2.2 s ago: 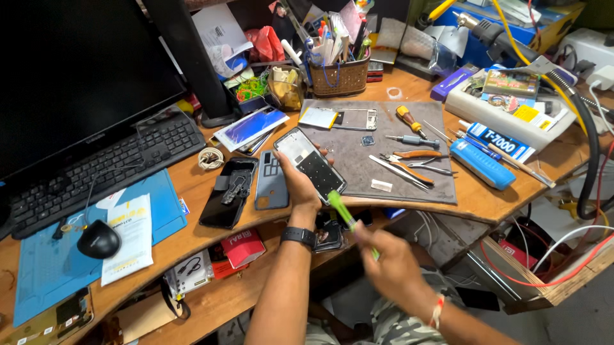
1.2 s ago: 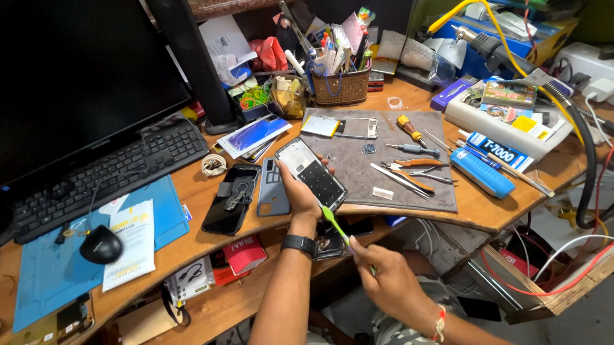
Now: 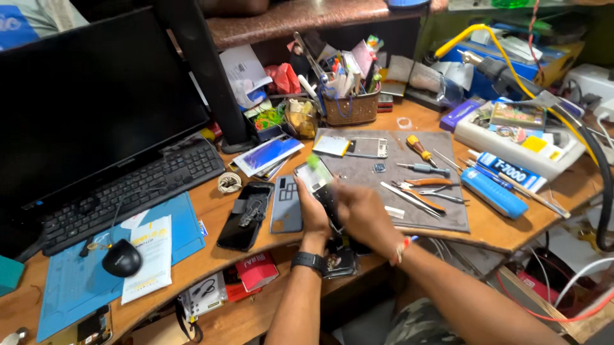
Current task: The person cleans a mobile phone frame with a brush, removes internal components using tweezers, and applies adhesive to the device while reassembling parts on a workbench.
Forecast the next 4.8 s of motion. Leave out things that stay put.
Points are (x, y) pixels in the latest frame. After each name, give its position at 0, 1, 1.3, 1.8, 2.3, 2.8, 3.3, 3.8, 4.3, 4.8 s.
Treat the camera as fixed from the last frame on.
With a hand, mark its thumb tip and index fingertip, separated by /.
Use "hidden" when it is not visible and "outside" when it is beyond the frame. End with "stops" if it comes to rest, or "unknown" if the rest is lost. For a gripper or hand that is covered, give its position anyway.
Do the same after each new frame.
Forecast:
phone frame with black and silver panel: (319, 190) (325, 186) (318, 190) (321, 189) (321, 190) (324, 193) (321, 189) (321, 191) (328, 194) (365, 256)
green and purple toothbrush: (328, 178) (363, 230) (391, 257) (448, 164) (474, 176) stops
small metal razor blade: (394, 212) (394, 212) (394, 212) (394, 212) (386, 201) (386, 211) (412, 186) (425, 192) (374, 211) (408, 215)
left hand: (293, 181)/(322, 169) (286, 180)/(322, 167) (281, 171)/(314, 162) (282, 174)/(324, 167) (281, 176)/(322, 167) (283, 180)/(326, 173) (280, 175)/(320, 165) (280, 179)/(319, 165) (284, 196)/(308, 162) (341, 205)/(395, 214)
right hand: (337, 199)/(327, 189) (374, 262)/(359, 241) (404, 280)/(383, 253) (435, 195)/(434, 186) (393, 207)/(396, 204) (392, 212)/(397, 206) (420, 200)/(406, 194) (432, 197)/(427, 209) (376, 206)/(372, 210) (404, 215)/(405, 217)

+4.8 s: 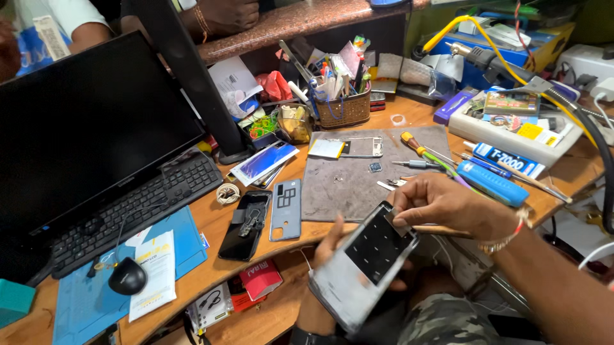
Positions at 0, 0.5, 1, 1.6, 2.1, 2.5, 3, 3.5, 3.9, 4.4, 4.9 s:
phone frame with black and silver panel: (364, 265) (380, 257) (364, 250) (362, 258) (362, 257) (371, 246) (377, 265) (375, 264) (375, 265) (383, 252) (382, 279)
small metal razor blade: (397, 223) (395, 195) (351, 225) (348, 228) (349, 227) (355, 229) (368, 230) (366, 231) (366, 231) (361, 235) (369, 211)
left hand: (336, 215)/(391, 221) (347, 223)/(386, 213) (335, 248)/(341, 213) (337, 266)/(339, 224) (337, 267)/(341, 226) (353, 257)/(351, 220) (346, 258)/(358, 221) (345, 261)/(356, 223) (347, 261)/(357, 221) (352, 250)/(367, 217) (348, 227)/(395, 224)
right hand: (399, 221)/(401, 223) (413, 186)/(400, 183) (362, 226)/(359, 222) (358, 236)/(356, 226) (357, 239)/(354, 228) (355, 244)/(356, 233) (374, 240)/(376, 230) (371, 243)/(372, 230) (373, 242)/(374, 229) (365, 244)/(369, 237) (374, 217)/(373, 207)

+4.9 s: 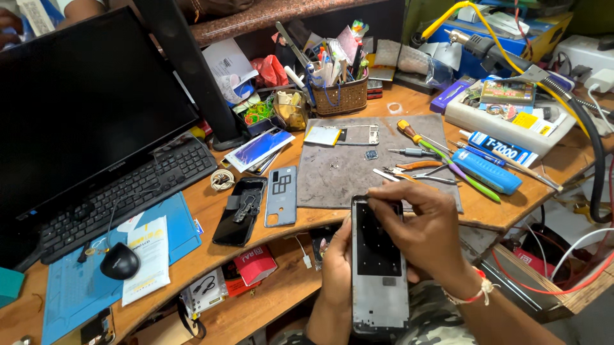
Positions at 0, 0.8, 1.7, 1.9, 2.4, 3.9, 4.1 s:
phone frame with black and silver panel: (379, 265) (375, 269) (371, 265) (370, 265) (366, 268) (369, 264) (369, 264)
left hand: (346, 214)/(393, 211) (345, 218)/(392, 222) (347, 217)/(392, 229) (347, 218)/(394, 229) (348, 216)/(387, 220) stops

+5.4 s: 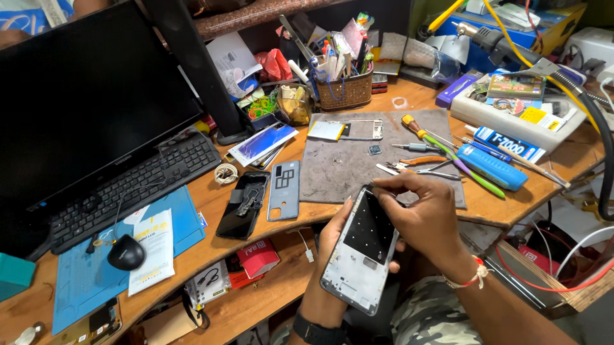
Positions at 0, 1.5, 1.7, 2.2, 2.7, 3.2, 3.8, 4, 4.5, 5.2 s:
small metal razor blade: (372, 187) (348, 239) (380, 203) (380, 190) (380, 189) (376, 192) (379, 188) (376, 188) (377, 189) (350, 226)
left hand: (348, 200)/(386, 206) (340, 196)/(376, 194) (339, 199)/(384, 202) (349, 207)/(389, 206) (350, 205)/(391, 210) (351, 207)/(390, 214) (352, 207)/(392, 210) stops
right hand: (381, 194)/(377, 181) (358, 248)/(355, 240) (384, 213)/(384, 201) (389, 196)/(387, 184) (385, 195)/(386, 184) (378, 200)/(379, 189) (386, 191)/(385, 183) (383, 191)/(383, 183) (382, 194)/(382, 185) (359, 227)/(355, 216)

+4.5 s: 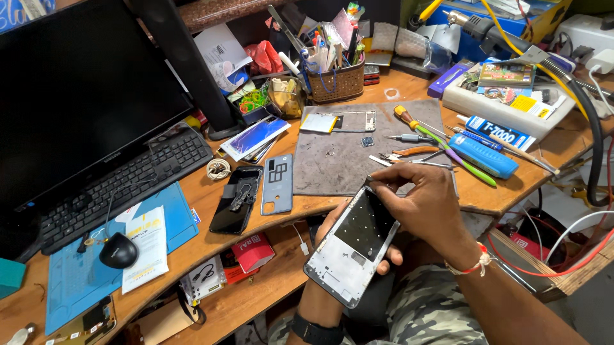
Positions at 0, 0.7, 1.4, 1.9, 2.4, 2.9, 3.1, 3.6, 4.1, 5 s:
phone frame with black and silver panel: (353, 245) (352, 242) (356, 235) (355, 232) (356, 232) (351, 233) (350, 228) (353, 232) stops
small metal razor blade: (370, 180) (344, 218) (372, 182) (370, 176) (370, 177) (352, 194) (327, 226) (350, 208) (340, 218) (337, 223)
left hand: (346, 198)/(382, 201) (347, 196)/(384, 199) (346, 192)/(385, 199) (344, 191)/(382, 196) (345, 191)/(383, 196) (345, 191)/(377, 207) (340, 190)/(367, 191) (347, 196)/(374, 203) (356, 198)/(382, 197) (354, 195)/(379, 195)
right hand: (376, 185)/(375, 176) (352, 218)/(348, 208) (378, 185)/(376, 177) (376, 178)/(376, 171) (376, 177)/(376, 170) (358, 198)/(357, 190) (332, 234)/(332, 225) (358, 215)/(357, 209) (351, 226)/(348, 215) (346, 227)/(346, 218)

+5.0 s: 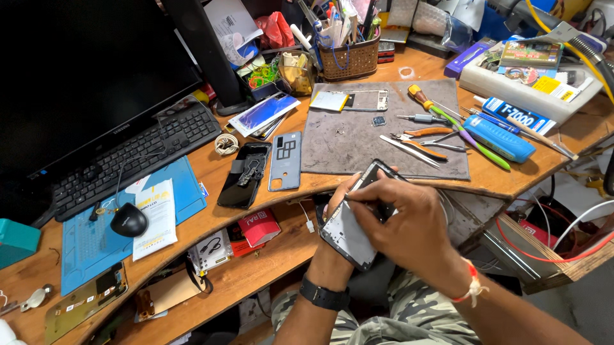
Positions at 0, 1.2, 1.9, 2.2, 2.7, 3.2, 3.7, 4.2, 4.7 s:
small metal razor blade: (346, 200) (344, 204) (324, 236) (349, 208) (347, 204) (350, 212) (344, 216) (348, 211) (347, 211)
right hand: (355, 205)/(355, 196) (355, 210)/(353, 200) (337, 243)/(336, 237) (362, 214)/(359, 209) (358, 211)/(357, 203) (358, 221)/(357, 213) (352, 224)/(352, 215) (359, 220)/(357, 214) (356, 220)/(357, 215)

